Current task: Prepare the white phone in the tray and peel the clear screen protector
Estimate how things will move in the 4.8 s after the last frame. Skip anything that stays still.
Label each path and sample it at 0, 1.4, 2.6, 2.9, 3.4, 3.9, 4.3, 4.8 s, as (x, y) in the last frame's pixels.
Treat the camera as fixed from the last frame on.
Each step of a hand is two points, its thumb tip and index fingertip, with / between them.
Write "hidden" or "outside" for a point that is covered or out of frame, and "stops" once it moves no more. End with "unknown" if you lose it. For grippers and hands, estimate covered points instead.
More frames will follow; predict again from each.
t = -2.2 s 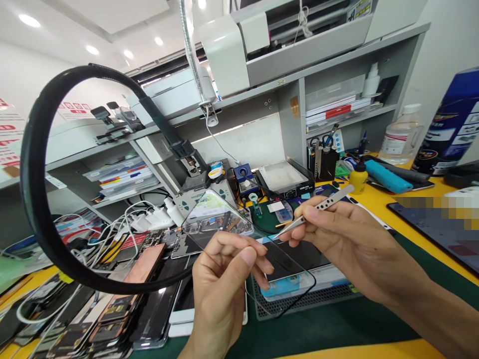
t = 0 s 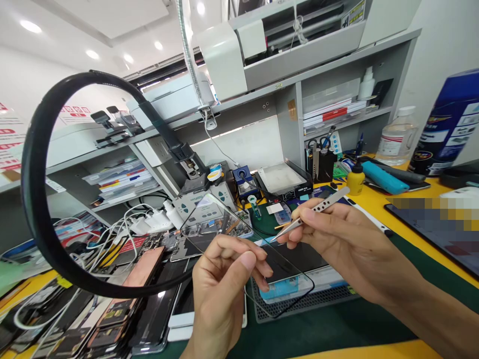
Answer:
clear black-edged screen protector: (247, 253) (248, 254) (246, 253) (246, 253) (246, 254) (246, 254) (245, 253) (236, 247)
metal tweezers: (310, 213) (310, 214) (310, 214) (309, 214) (309, 214) (309, 214) (312, 213) (328, 212)
right hand: (303, 209)/(295, 222) (303, 209)/(294, 222) (302, 210)/(296, 225) (302, 209)/(294, 225) (302, 209)/(296, 226) (303, 209)/(297, 226) (304, 208)/(297, 220) (313, 217)/(305, 222)

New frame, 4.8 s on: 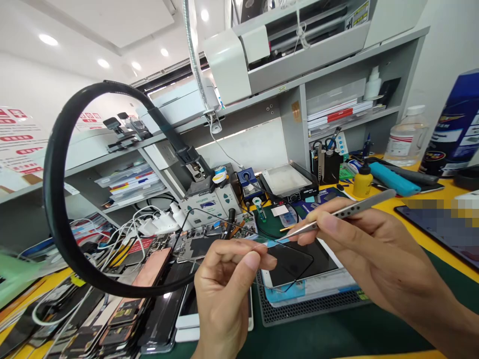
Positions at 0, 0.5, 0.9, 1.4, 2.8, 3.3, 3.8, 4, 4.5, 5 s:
clear black-edged screen protector: (243, 249) (238, 241) (240, 238) (282, 248) (277, 246) (258, 253) (263, 256) (263, 256) (258, 264) (253, 260)
metal tweezers: (335, 215) (363, 266) (380, 243) (383, 199) (393, 180) (395, 203) (410, 218) (423, 221) (348, 249) (342, 245)
left hand: (254, 252)/(252, 255) (253, 254)/(249, 254) (246, 248)/(248, 242) (274, 258)/(279, 244) (266, 246)/(272, 231) (252, 253)/(258, 238) (253, 260)/(259, 245) (256, 261)/(259, 245) (263, 272)/(262, 253) (263, 272)/(263, 255)
right hand: (320, 220)/(311, 224) (329, 259)/(316, 259) (341, 236)/(334, 237) (344, 185)/(337, 191) (359, 170)/(350, 182) (360, 191)/(377, 206) (366, 205)/(365, 211) (367, 207)/(373, 209) (316, 238)/(328, 250) (311, 239)/(317, 245)

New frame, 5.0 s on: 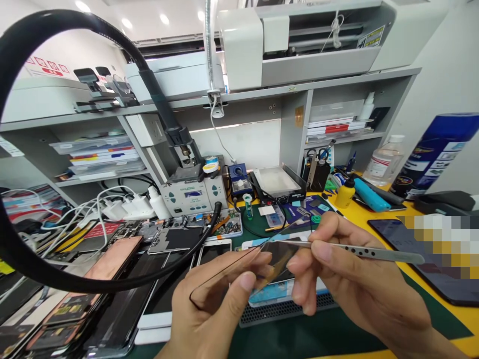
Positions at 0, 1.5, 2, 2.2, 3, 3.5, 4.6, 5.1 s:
metal tweezers: (350, 251) (345, 281) (341, 282) (342, 282) (346, 284) (347, 285) stops
left hand: (258, 274)/(259, 254) (249, 270)/(255, 249) (250, 269)/(255, 250) (250, 270)/(254, 251) stops
right hand: (317, 242)/(321, 249) (296, 261)/(302, 260) (296, 262)/(298, 261) (295, 262)/(299, 262) (300, 264)/(304, 262) (299, 261)/(306, 263) (298, 265)/(301, 264) (298, 269)/(302, 266)

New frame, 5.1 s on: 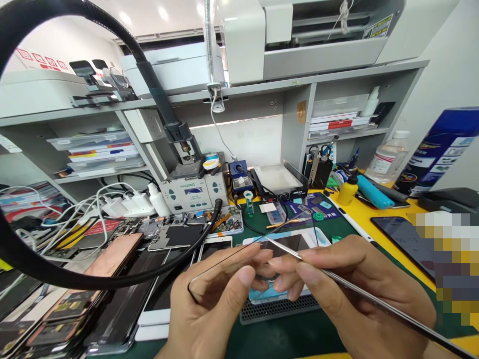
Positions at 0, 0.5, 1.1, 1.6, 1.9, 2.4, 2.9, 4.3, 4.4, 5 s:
clear black-edged screen protector: (257, 259) (258, 258) (256, 251) (257, 266) (263, 260) (256, 237) (243, 250) (212, 224) (212, 227) (233, 232)
metal tweezers: hidden hidden hidden hidden hidden (326, 251) hidden (339, 259) (337, 261) (338, 278)
left hand: (254, 271)/(255, 249) (254, 268)/(255, 248) (248, 259)/(257, 243) (244, 283)/(263, 258) (243, 285)/(267, 260) (231, 268)/(259, 252) (231, 255)/(238, 237) (210, 229)/(210, 220) (211, 231)/(211, 221) (221, 234)/(222, 225)
right hand: (303, 267)/(307, 264) (306, 261)/(312, 264) (313, 256)/(322, 254) (325, 261)/(339, 265) (332, 260)/(347, 268) (334, 229)/(334, 246) (367, 207)/(359, 208) (320, 243)/(315, 224) (318, 250)/(313, 228) (350, 245)/(338, 218)

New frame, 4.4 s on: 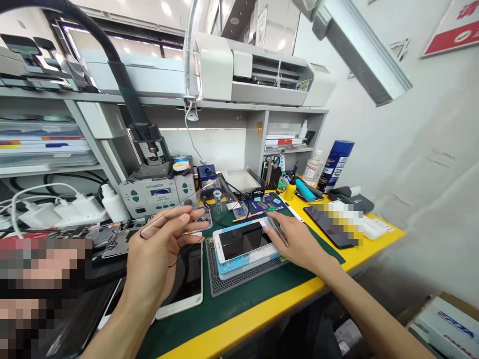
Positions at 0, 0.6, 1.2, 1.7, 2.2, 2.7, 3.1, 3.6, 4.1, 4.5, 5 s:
clear black-edged screen protector: (191, 213) (208, 216) (226, 230) (225, 230) (225, 234) (227, 235) (225, 234) (208, 223) (215, 221) (212, 222) (207, 224)
metal tweezers: (278, 228) (278, 237) (278, 237) (278, 237) (278, 237) (278, 237) (278, 237) (278, 237) (278, 232) (285, 229) (321, 224)
small green and white wipe: (286, 227) (286, 227) (274, 198) (254, 199) (253, 207) (255, 208) (261, 199) (283, 222) stops
left hand: (191, 215)/(189, 210) (200, 216)/(198, 213) (216, 230)/(219, 228) (219, 232)/(222, 230) (219, 234)/(221, 233) (222, 235)/(224, 233) (219, 237)/(224, 233) (211, 226)/(212, 222) (214, 226)/(215, 222) (213, 225)/(215, 222) (208, 223)/(211, 221)
right hand: (269, 229)/(267, 215) (287, 221)/(282, 206) (281, 193)/(280, 194) (264, 197)/(260, 197) (258, 205)/(255, 200) (255, 202)/(256, 212) (267, 191)/(265, 200) (290, 202)/(292, 210) (268, 220)/(276, 226) (276, 212)/(278, 216) (301, 209)/(299, 208)

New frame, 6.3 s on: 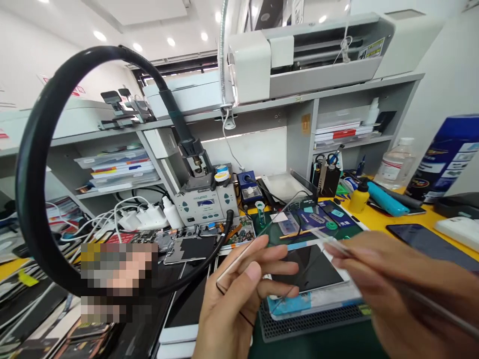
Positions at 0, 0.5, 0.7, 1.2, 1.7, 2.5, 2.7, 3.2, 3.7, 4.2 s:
clear black-edged screen protector: (269, 249) (276, 241) (281, 248) (288, 264) (296, 267) (298, 292) (289, 281) (290, 287) (298, 294) (299, 296)
left hand: (262, 261)/(268, 238) (263, 255)/(272, 235) (252, 243)/(279, 240) (254, 246)/(293, 256) (258, 247)/(301, 259) (283, 310)/(312, 272) (294, 313)/(301, 260) (299, 315)/(298, 254) (291, 333)/(313, 265) (281, 348)/(323, 270)

